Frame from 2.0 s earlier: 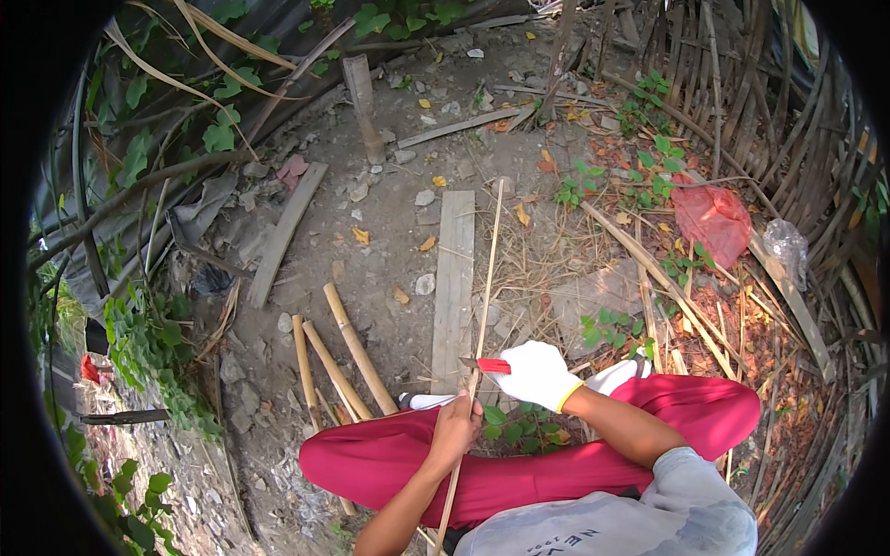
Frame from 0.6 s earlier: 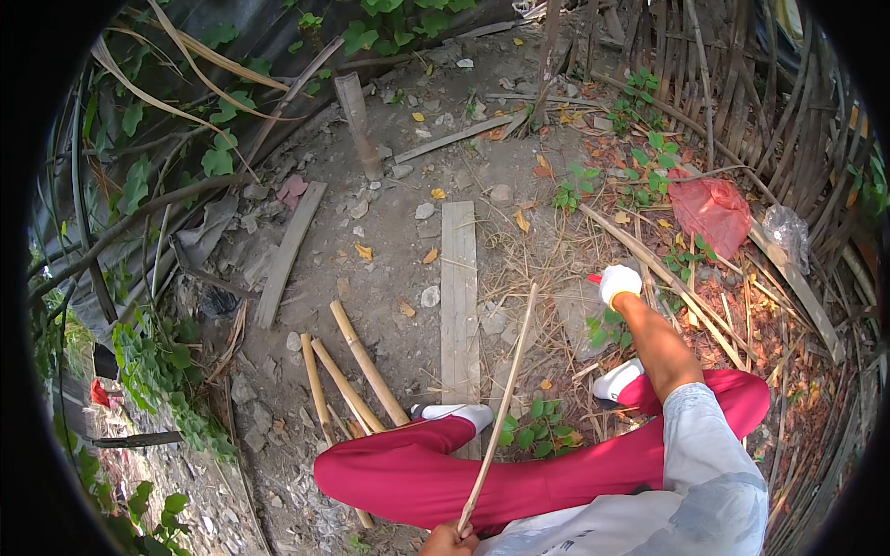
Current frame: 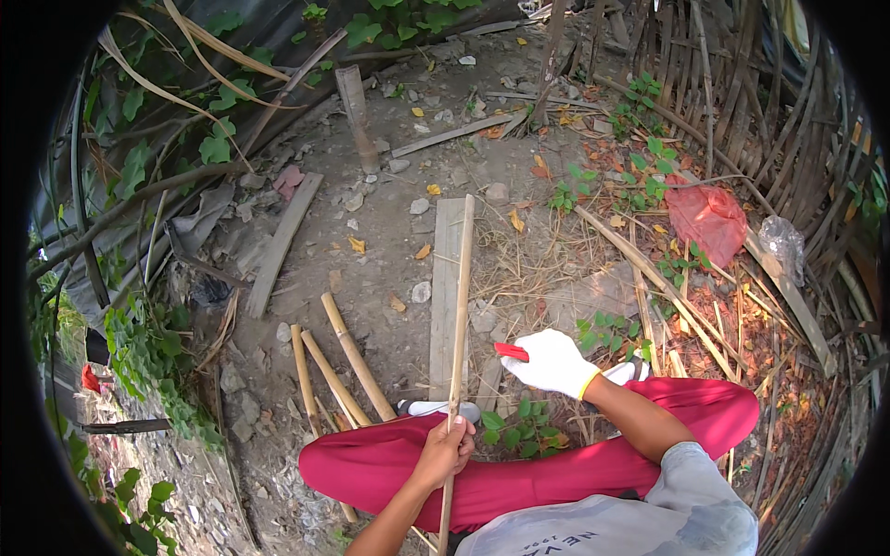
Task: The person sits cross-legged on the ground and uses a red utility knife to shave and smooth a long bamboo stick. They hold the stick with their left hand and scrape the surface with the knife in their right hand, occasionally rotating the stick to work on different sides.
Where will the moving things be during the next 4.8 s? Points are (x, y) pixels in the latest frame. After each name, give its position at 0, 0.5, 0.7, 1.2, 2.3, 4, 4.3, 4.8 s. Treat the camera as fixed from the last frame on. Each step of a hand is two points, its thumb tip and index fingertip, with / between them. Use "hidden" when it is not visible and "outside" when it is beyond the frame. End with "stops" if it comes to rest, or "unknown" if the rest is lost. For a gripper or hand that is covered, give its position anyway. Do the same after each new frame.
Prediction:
long split bamboo stick: (456, 378) (463, 368) (475, 368) (461, 402) (461, 395) (484, 417) (483, 407) (447, 380)
red utility knife: (512, 352) (507, 359) (497, 364) (478, 369) (531, 329) (520, 297) (580, 278) (600, 297)
left hand: (460, 417)/(472, 431) (455, 412)/(473, 425) (469, 417)/(469, 424) (468, 438)/(461, 451) (446, 432)/(467, 439) (484, 485)/(475, 485) (458, 522)/(456, 531) (439, 449)/(452, 454)
right hand: (508, 360)/(522, 360) (500, 367)/(518, 365) (499, 371)/(512, 371) (498, 361)/(506, 359) (524, 342)/(538, 345) (539, 300)/(544, 300) (591, 285)/(593, 285) (592, 310)/(606, 314)

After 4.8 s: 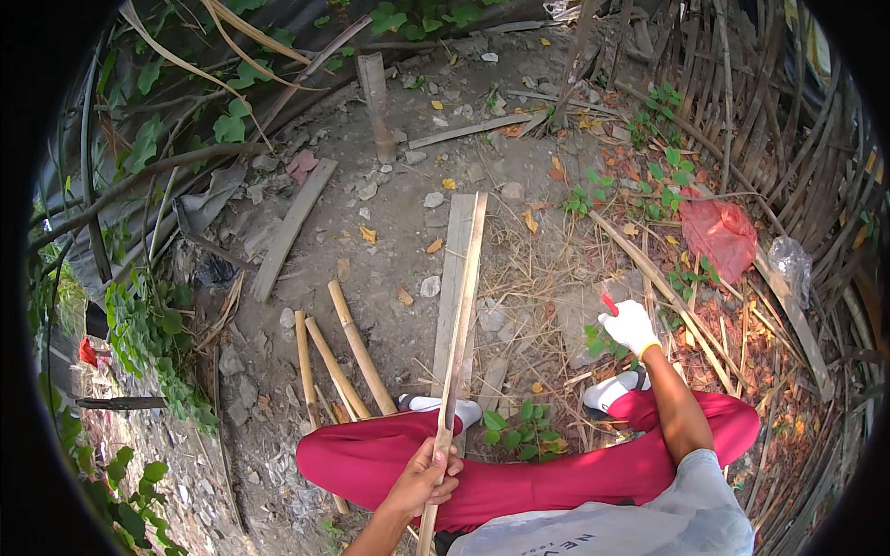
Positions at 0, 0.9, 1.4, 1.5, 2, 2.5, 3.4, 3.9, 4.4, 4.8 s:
long split bamboo stick: (453, 378) (477, 389) (509, 427) (517, 419) (467, 386) (482, 404) (496, 392) (478, 372) (472, 389) (473, 399)
red utility knife: (609, 304) (494, 385) (563, 302) (591, 294) (516, 350) (500, 380) (515, 365) (497, 384) (490, 368) (497, 343)
left hand: (441, 448)/(453, 453) (460, 410)/(473, 436) (476, 472)/(482, 501) (464, 492)/(470, 517) (480, 435)/(464, 454) (485, 438)/(478, 440) (480, 435)/(485, 458) (463, 409)/(474, 429) (467, 413)/(470, 428) (466, 425)/(473, 442)
right hand: (601, 317)/(614, 322) (507, 389)/(516, 386) (576, 310)/(581, 311) (595, 302)/(600, 303) (516, 360)/(527, 363) (516, 383)/(523, 381) (519, 376)/(529, 376) (505, 389)/(517, 389) (500, 372)/(509, 370) (506, 348)/(513, 345)

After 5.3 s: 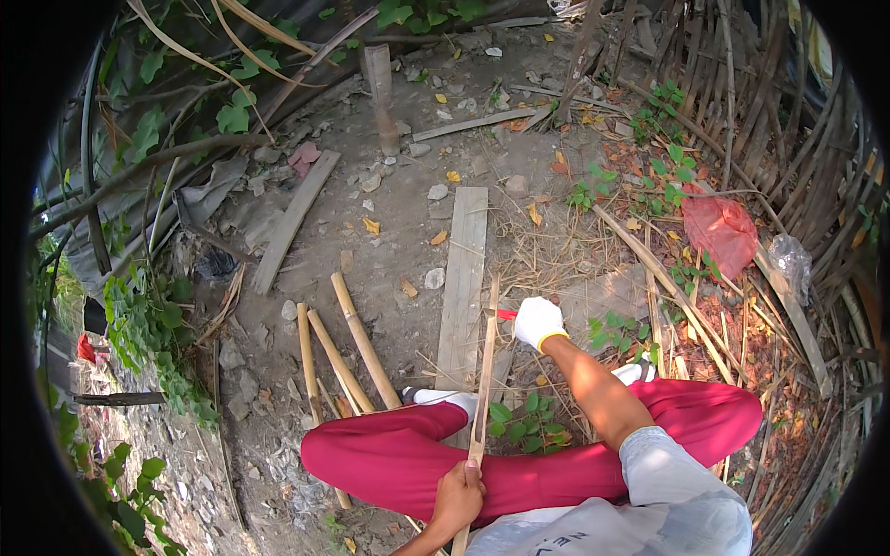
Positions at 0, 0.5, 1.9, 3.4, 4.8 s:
long split bamboo stick: (480, 417) (491, 413) (470, 365) (481, 387) (454, 392)
red utility knife: (506, 314) (532, 297) (545, 321) (498, 370) (555, 336)
left hand: (470, 460)/(477, 480) (458, 509)/(468, 519) (451, 429)/(451, 440) (468, 405)/(483, 436) (448, 421)/(456, 442)
right hand: (517, 322)/(524, 319) (549, 303)/(555, 303) (524, 331)/(544, 343) (511, 373)/(519, 372) (549, 322)/(542, 328)

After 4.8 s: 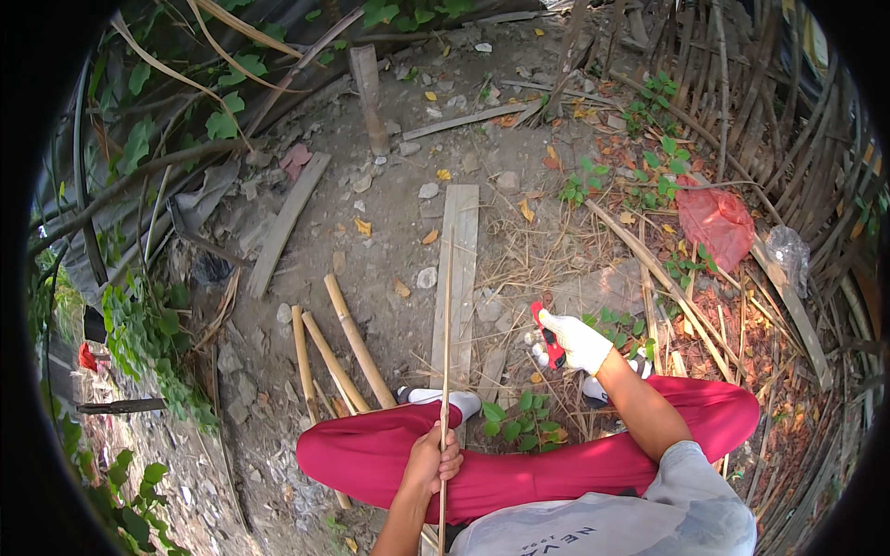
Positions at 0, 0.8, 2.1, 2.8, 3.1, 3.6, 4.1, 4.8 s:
long split bamboo stick: (445, 392) (451, 396) (497, 403) (484, 356) (487, 379) (517, 399) (476, 376) (481, 375)
red utility knife: (547, 334) (520, 315) (550, 282) (502, 360) (504, 333) (567, 266) (556, 318) (499, 358)
left hand: (440, 421)/(448, 442) (445, 420)/(452, 442) (472, 440)/(480, 470) (474, 396)/(485, 422) (476, 412)/(488, 442) (475, 480)/(480, 507) (458, 413)/(470, 438) (476, 388)/(481, 404)
right hand: (540, 320)/(533, 326) (524, 326)/(514, 324) (556, 298)/(561, 299) (514, 365)/(522, 362) (519, 330)/(525, 329) (578, 276)/(581, 276) (547, 327)/(559, 335) (513, 360)/(520, 361)

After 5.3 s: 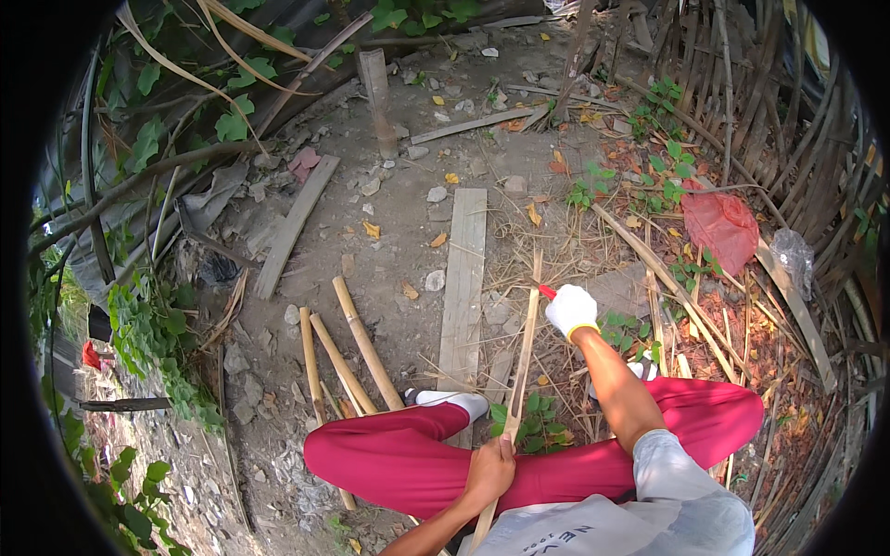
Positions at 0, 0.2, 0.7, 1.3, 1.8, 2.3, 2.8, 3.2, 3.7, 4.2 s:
long split bamboo stick: (516, 403) (511, 400) (475, 381) (479, 356) (509, 410) (468, 387) (481, 377) (469, 402) (496, 415) (466, 387)
red utility knife: (547, 292) (560, 288) (580, 270) (504, 346) (552, 291) (537, 327) (498, 361) (485, 367) (536, 291) (588, 305)
left hand: (502, 429)/(505, 446) (495, 431)/(498, 451) (448, 469)/(460, 487) (474, 384)/(484, 403) (485, 465)/(493, 487) (455, 435)/(469, 452) (489, 404)/(484, 416) (483, 435)/(473, 430) (493, 476)/(485, 471) (473, 462)/(460, 473)
right hand: (552, 305)/(557, 308) (567, 296)/(573, 296) (577, 285)/(584, 288) (515, 347)/(523, 348) (562, 298)/(566, 297) (530, 340)/(545, 343) (515, 366)/(521, 366) (505, 359)/(510, 358) (549, 298)/(554, 298) (599, 310)/(603, 310)

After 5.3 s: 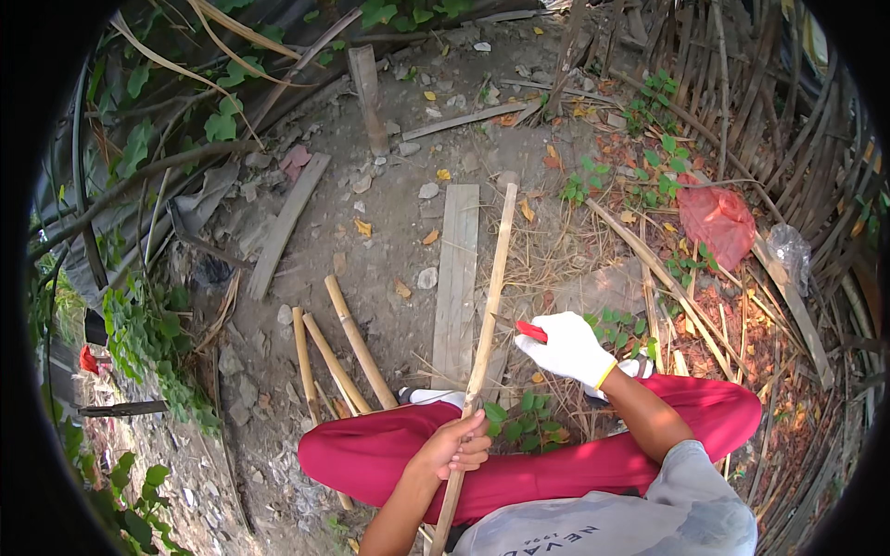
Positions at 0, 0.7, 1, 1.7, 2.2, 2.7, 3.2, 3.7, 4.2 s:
long split bamboo stick: (478, 371) (482, 370) (506, 367) (484, 361) (481, 362) (488, 378) (517, 406) (459, 391) (476, 381)
red utility knife: (530, 331) (525, 322) (532, 321) (509, 357) (502, 367) (504, 359) (568, 273) (528, 328) (492, 364)
left hand: (479, 410)/(468, 436) (487, 413)/(472, 439) (506, 416)/(501, 437) (493, 416)/(492, 435) (498, 410)/(486, 427) (497, 434)/(486, 433) (496, 499)/(484, 499) (458, 425)/(471, 433) (476, 418)/(475, 433)
right hand: (520, 341)/(538, 343) (504, 331)/(520, 358) (503, 331)/(505, 347) (502, 364)/(525, 360) (509, 372)/(521, 369) (517, 363)/(522, 362) (579, 281)/(583, 282) (519, 342)/(536, 343) (507, 368)/(513, 365)

